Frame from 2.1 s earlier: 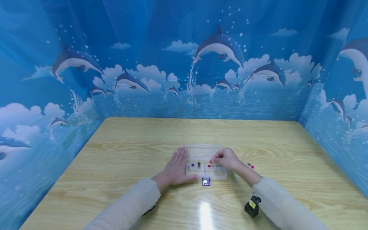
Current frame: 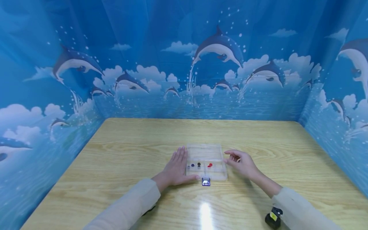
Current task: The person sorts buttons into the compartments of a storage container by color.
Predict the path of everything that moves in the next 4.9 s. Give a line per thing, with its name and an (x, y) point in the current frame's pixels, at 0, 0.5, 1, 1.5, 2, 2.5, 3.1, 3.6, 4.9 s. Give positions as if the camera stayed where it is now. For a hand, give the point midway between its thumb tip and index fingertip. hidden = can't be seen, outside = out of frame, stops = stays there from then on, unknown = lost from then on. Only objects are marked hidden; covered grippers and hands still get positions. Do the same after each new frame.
right hand: (225, 157) (229, 158) (233, 161) (237, 162) (240, 164) (242, 164) (246, 166) (250, 166) (252, 167)

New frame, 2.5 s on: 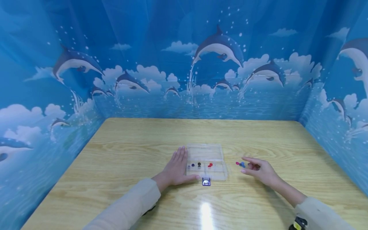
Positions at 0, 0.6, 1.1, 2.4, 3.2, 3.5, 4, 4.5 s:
right hand: (242, 164) (246, 165) (250, 166) (252, 167) stops

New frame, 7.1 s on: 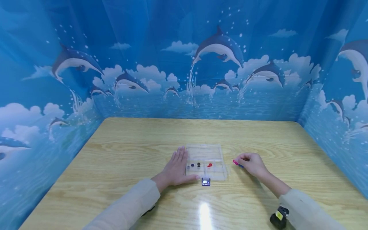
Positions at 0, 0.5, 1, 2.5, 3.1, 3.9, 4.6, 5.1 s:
pink button: (234, 161) (228, 161) (222, 162) (217, 168) stops
right hand: (236, 161) (229, 161) (224, 161) (221, 163) (225, 160) (233, 157) (237, 159) (237, 161)

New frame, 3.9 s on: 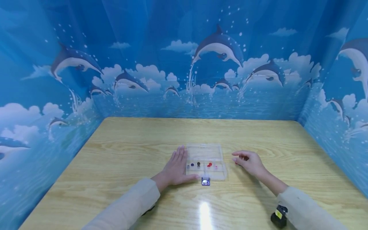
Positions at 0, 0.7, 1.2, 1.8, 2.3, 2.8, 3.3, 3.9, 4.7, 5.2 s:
right hand: (233, 157) (237, 159) (237, 160) (236, 163) (236, 163) (236, 163) (237, 163) (237, 162) (237, 159) (235, 158)

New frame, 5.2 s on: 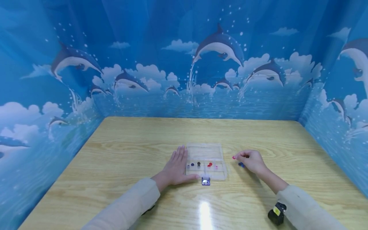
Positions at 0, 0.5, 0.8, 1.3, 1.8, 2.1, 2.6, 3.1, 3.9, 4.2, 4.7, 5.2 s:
pink button: (234, 157) (231, 157) (229, 157) (226, 158) (222, 160) (220, 162) (219, 165) (219, 169) stops
right hand: (236, 158) (233, 158) (231, 158) (228, 159) (224, 161) (222, 163) (221, 165) (221, 165) (225, 158) (228, 157) (233, 157) (236, 158)

